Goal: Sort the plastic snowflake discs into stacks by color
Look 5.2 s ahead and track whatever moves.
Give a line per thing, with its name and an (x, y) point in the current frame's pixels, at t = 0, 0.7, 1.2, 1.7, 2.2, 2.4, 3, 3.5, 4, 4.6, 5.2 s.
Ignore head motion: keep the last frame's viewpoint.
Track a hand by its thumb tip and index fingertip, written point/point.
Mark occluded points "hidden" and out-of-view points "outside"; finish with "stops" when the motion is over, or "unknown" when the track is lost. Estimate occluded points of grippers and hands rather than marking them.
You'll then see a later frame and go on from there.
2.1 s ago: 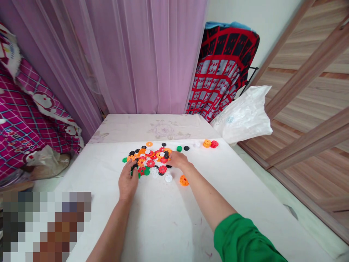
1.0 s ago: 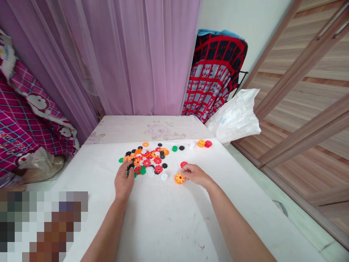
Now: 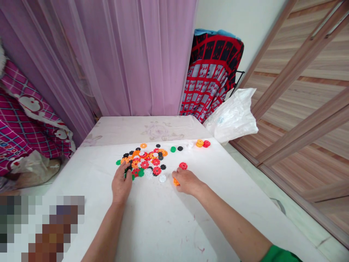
stack of orange discs: (177, 182) (202, 156) (204, 154) (204, 153) (204, 153) (203, 151) stops
right hand: (179, 186)/(175, 180) (204, 161)/(201, 157) (209, 158)/(209, 151) (207, 160)/(204, 160) (207, 161)/(204, 159) (207, 159)/(204, 157) (210, 155)/(208, 152) (208, 156)/(206, 153) (205, 157)/(202, 154) (197, 154)/(196, 150) (204, 154)/(203, 152)

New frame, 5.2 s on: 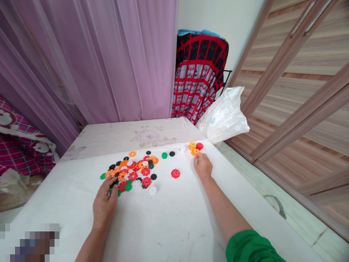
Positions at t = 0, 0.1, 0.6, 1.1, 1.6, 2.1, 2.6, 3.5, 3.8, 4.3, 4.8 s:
orange snowflake disc: hidden hidden hidden hidden hidden (152, 165) (163, 172) (163, 173) (163, 173) hidden hidden
orange snowflake disc: hidden hidden hidden hidden hidden hidden (154, 162) (163, 167) (162, 171) (163, 174) (163, 174)
right hand: (197, 158)/(196, 156) (200, 158)/(200, 153) (200, 159)/(200, 153) (174, 164)/(168, 161) (154, 167)/(148, 165) (153, 171)/(150, 165) (164, 174)/(161, 169) (164, 170)/(161, 163) (164, 175)/(160, 169) (152, 172)/(148, 165) (164, 167)/(163, 162)

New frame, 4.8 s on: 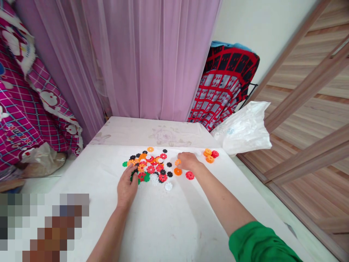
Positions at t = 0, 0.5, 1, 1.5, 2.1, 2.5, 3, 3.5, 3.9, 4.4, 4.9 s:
orange snowflake disc: (178, 162) (178, 170) stops
black snowflake disc: (170, 164) (170, 164) (169, 164) (192, 153) (187, 155) (188, 155) (188, 155) (188, 155) (188, 155) (188, 155) hidden
black snowflake disc: (170, 174) (170, 174) (170, 174) (170, 174) (170, 174) (170, 174) (170, 174) (170, 174) (170, 174) (170, 173) (188, 155)
stack of white discs: (168, 186) (168, 186) (168, 186) (168, 186) (168, 186) (168, 186) (168, 185) (152, 190) stops
left hand: (135, 173)/(137, 167) (135, 173)/(137, 167) (135, 173)/(137, 167) (135, 173)/(136, 167) (134, 173)/(136, 167) (133, 173)/(136, 167) (132, 185)/(133, 177) (132, 186)/(135, 177) (127, 180)/(128, 172) (125, 171)/(125, 165) (126, 171)/(124, 165)
right hand: (179, 166)/(179, 161) (180, 175)/(179, 168) (170, 166)/(167, 162) (192, 156)/(191, 152) (190, 156)/(189, 153) (181, 183)/(177, 181) (168, 188)/(168, 175) (152, 193)/(153, 180) (170, 184)/(167, 181) (172, 177)/(169, 174) (188, 158)/(190, 156)

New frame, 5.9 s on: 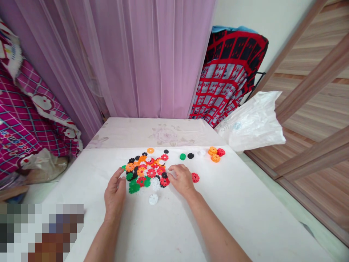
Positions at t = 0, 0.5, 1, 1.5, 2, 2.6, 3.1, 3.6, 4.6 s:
black snowflake disc: (165, 175) (171, 170) (191, 155) stops
pile of mixed-color discs: (145, 171) (145, 171) (145, 171) (150, 170) (155, 170) stops
white snowflake disc: hidden hidden hidden (156, 184) (156, 184) (156, 184) (158, 184) (158, 194) (155, 197)
right hand: (170, 173)/(169, 171) (173, 171)/(173, 167) (192, 156)/(193, 152) (195, 162)/(194, 160) (183, 171)/(179, 170) (163, 187)/(160, 184) (159, 186)/(156, 182) (158, 195)/(157, 187) (162, 185)/(159, 180)

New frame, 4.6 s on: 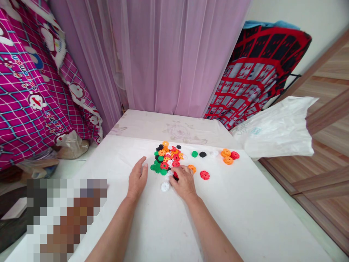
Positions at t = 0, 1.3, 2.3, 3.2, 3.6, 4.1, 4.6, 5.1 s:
white snowflake disc: (170, 174) (166, 185) (165, 186) (165, 186) (165, 186) (165, 186) (165, 186) hidden
white snowflake disc: hidden hidden hidden hidden hidden hidden (177, 176) (166, 185)
red snowflake disc: (176, 175) (176, 175) hidden (180, 174) (185, 179) (187, 178) (188, 177) (190, 176)
black snowflake disc: hidden hidden (176, 177) (178, 178) (181, 177) stops
right hand: (172, 176)/(170, 172) (169, 187)/(168, 182) (171, 179)/(171, 174) (181, 178)/(178, 175) (184, 180)/(181, 177) (184, 179)/(181, 179) (178, 178)/(177, 174) (169, 188)/(167, 182)

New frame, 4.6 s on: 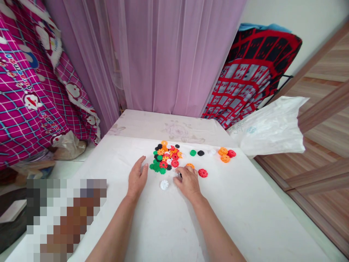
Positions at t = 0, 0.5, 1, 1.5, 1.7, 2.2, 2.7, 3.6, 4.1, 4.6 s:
stack of white discs: (164, 185) (164, 185) (164, 185) (164, 185) (164, 185) (164, 185) (165, 184) (217, 164) (214, 156) (215, 156)
white snowflake disc: (176, 175) (165, 184) (164, 184) (164, 184) (164, 184) hidden hidden hidden hidden hidden
white snowflake disc: hidden hidden hidden (181, 169) (173, 176) (165, 184) hidden hidden hidden hidden
right hand: (177, 177)/(176, 172) (168, 186)/(167, 180) (187, 170)/(184, 167) (182, 171)/(181, 167) (176, 179)/(175, 174) (168, 190)/(165, 179) (167, 188)/(163, 175) (215, 168)/(216, 159) (212, 159)/(215, 153) (214, 159)/(217, 152)

